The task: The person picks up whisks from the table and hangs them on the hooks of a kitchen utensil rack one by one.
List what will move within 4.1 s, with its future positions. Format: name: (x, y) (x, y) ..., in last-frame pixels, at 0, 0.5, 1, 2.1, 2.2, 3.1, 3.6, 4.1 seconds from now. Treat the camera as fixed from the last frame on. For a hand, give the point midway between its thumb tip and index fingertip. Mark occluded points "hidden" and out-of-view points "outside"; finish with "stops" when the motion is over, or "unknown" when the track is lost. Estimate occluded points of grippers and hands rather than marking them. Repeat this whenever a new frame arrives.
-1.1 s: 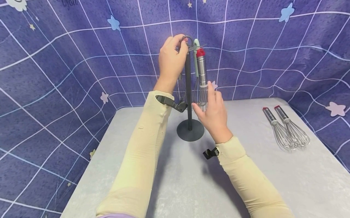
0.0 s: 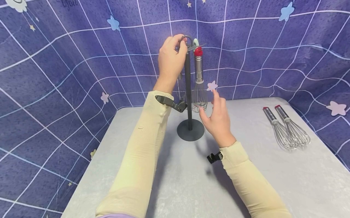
left hand: (180, 40) (181, 41) (181, 41) (181, 38) (182, 39) (184, 33) (188, 36) (188, 37)
right hand: (204, 99) (226, 98) (260, 99) (272, 119) (273, 119) (275, 119) stops

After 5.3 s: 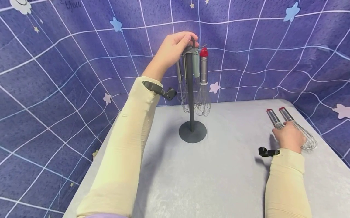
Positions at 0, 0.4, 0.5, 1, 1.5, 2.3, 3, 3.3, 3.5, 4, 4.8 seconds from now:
steel whisk with red cap: (278, 125) (276, 127) (276, 127) (275, 126) (274, 120) (273, 107) (275, 102) (273, 100) (271, 98) (268, 94) (267, 90)
right hand: (277, 127) (276, 133) (276, 134) (274, 132) (272, 122) (269, 111) (270, 104) (268, 102) (266, 100) (264, 96) (262, 93)

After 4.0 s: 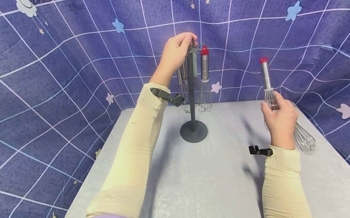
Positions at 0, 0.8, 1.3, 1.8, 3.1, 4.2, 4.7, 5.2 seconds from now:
steel whisk with red cap: (270, 94) (267, 89) (264, 88) (261, 86) (245, 85) (229, 84) (223, 84) (218, 85)
right hand: (265, 96) (263, 93) (260, 92) (258, 92) (242, 92) (227, 92) (221, 92) (217, 93)

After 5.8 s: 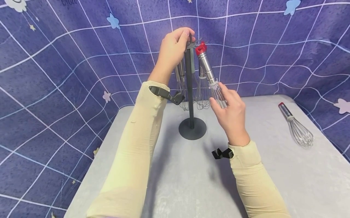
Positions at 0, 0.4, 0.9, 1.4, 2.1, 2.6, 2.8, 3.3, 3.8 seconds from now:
steel whisk with red cap: (213, 83) (210, 83) (205, 84) (202, 85) (200, 85) (200, 84) stops
right hand: (212, 91) (209, 91) (202, 93) (198, 95) (197, 105) (197, 108) (198, 109) (202, 112) (212, 113)

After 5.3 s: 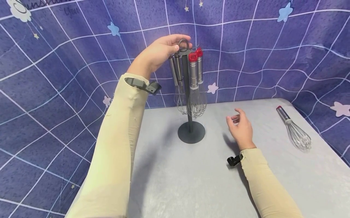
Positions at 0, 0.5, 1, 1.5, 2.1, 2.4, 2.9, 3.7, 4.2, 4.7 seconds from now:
right hand: (228, 112) (230, 112) (231, 112) (231, 112) (232, 112) (244, 108) (279, 106) (297, 121) (295, 128) (296, 132)

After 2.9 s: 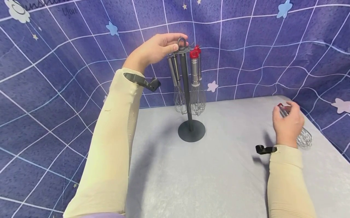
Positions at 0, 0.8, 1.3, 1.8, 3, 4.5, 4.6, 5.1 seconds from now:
steel whisk with red cap: (302, 134) (288, 121) (289, 123) (291, 124) (289, 105) (274, 81) (273, 81) (268, 79)
right hand: (279, 104) (297, 119) (295, 126) (296, 130) (293, 113) (282, 95) (281, 95) (278, 93)

